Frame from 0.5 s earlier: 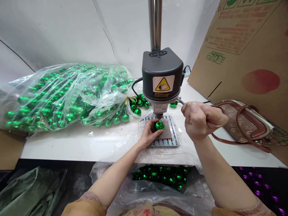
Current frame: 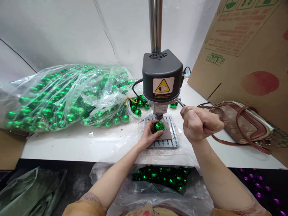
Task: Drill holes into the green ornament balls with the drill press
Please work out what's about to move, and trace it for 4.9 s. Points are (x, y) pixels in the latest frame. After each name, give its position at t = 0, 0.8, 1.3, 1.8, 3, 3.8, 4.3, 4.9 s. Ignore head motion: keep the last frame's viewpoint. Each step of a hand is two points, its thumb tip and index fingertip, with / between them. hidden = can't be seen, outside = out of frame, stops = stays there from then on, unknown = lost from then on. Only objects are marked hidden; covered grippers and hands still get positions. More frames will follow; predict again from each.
drill press feed lever: (182, 104) (182, 98) (180, 98) (180, 98) (182, 98) (181, 102) (181, 104) (181, 100)
green ornament ball: (160, 127) (161, 152) hidden hidden hidden hidden hidden hidden
green ornament ball: (138, 113) (138, 113) (138, 113) (142, 113) (160, 126) stops
left hand: (163, 131)/(158, 122) (166, 157)/(163, 146) (142, 121)/(147, 119) (145, 112)/(141, 109) (163, 131)/(158, 122) (163, 132)/(158, 122) (163, 132)/(158, 122) (163, 132)/(156, 124)
right hand: (187, 112)/(198, 127) (187, 71)/(194, 94) (189, 72)/(193, 96) (189, 73)/(193, 97) (191, 70)/(197, 96) (191, 102)/(201, 121) (188, 110)/(199, 126) (189, 82)/(196, 105)

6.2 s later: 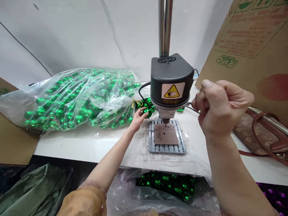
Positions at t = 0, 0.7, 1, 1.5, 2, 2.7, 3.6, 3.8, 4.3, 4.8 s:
green ornament ball: (147, 113) (161, 128) (165, 129) (167, 132) (166, 131) (166, 131) (167, 159) (171, 190) hidden hidden
left hand: (149, 112)/(147, 107) (161, 128)/(157, 123) (166, 132)/(161, 124) (169, 136)/(165, 125) (168, 137)/(164, 126) (168, 137)/(164, 126) (172, 165)/(168, 151) (173, 204)/(179, 190) (151, 114)/(153, 109) (154, 111)/(152, 105)
right hand: (204, 84)/(209, 109) (205, 77)/(210, 106) (209, 75)/(212, 105) (209, 78)/(210, 105) (205, 100)/(208, 125) (200, 116)/(208, 133) (199, 75)/(204, 97) (201, 76)/(207, 99) (202, 77)/(207, 101) (201, 78)/(206, 101)

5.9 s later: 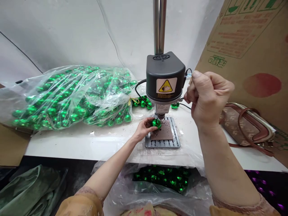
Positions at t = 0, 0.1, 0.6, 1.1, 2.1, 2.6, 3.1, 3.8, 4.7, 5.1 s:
green ornament ball: (157, 124) (157, 124) (161, 127) (161, 127) (161, 127) (159, 136) hidden hidden hidden hidden
left hand: (158, 128)/(155, 119) (158, 128)/(156, 119) (164, 132)/(160, 121) (165, 133)/(161, 122) (165, 133)/(160, 122) (166, 142)/(161, 131) (149, 128)/(152, 126) unknown
right hand: (193, 72)/(197, 97) (193, 72)/(198, 96) (195, 71)/(198, 97) (194, 93)/(199, 116) (187, 115)/(198, 129) (191, 78)/(197, 100) (193, 78)/(196, 101) (193, 80)/(197, 102) (196, 79)/(198, 104) (195, 80)/(200, 105)

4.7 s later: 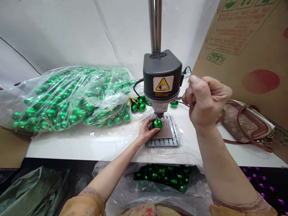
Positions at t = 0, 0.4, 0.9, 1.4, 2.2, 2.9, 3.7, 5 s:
green ornament ball: (142, 107) (142, 107) (142, 107) (142, 107) (142, 107) (142, 107) (147, 114) (160, 125)
left hand: (160, 129)/(156, 119) (164, 131)/(160, 121) (164, 130)/(159, 121) (164, 130)/(159, 121) (164, 129)/(159, 121) (151, 135)/(154, 132) (148, 114)/(146, 109) (165, 129)/(159, 121)
right hand: (192, 77)/(196, 102) (192, 78)/(197, 103) (191, 94)/(197, 116) (189, 106)/(196, 123) (189, 93)/(194, 114) (188, 71)/(194, 93) (191, 73)/(195, 96) (192, 79)/(198, 104)

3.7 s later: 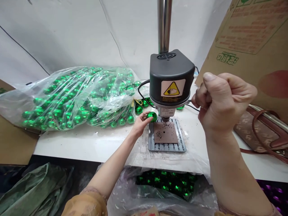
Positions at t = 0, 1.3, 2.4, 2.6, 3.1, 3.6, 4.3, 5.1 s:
drill press feed lever: (190, 101) (192, 104) (191, 108) (191, 109) (192, 102) (191, 102) (191, 103) (193, 104)
green ornament ball: (152, 117) (166, 130) (167, 130) (166, 130) (176, 165) hidden hidden hidden
green ornament ball: (139, 110) (139, 110) (139, 110) (139, 110) (139, 110) (139, 108) (148, 115) hidden
left hand: (153, 117)/(150, 112) (170, 133)/(164, 124) (170, 133)/(163, 124) (170, 134)/(163, 125) (182, 175)/(175, 156) (143, 111)/(144, 109) (149, 112)/(146, 110) unknown
right hand: (205, 76)/(210, 102) (207, 83)/(212, 111) (200, 116)/(210, 133) (196, 121)/(208, 136) (203, 77)/(210, 102) (205, 81)/(212, 107) (205, 80)/(211, 108) (208, 80)/(215, 109)

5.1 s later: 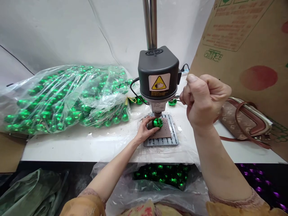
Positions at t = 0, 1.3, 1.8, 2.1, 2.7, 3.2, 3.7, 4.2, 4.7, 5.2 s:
green ornament ball: hidden hidden hidden hidden hidden hidden (140, 114) (154, 123) (159, 125) (159, 125)
right hand: (189, 75)/(198, 101) (188, 103)/(197, 120) (184, 111)/(195, 126) (187, 96)/(192, 117) (187, 73)/(193, 97) (188, 73)/(192, 97) (188, 75)/(192, 99) (190, 73)/(195, 99) (192, 74)/(195, 99) (189, 90)/(196, 112)

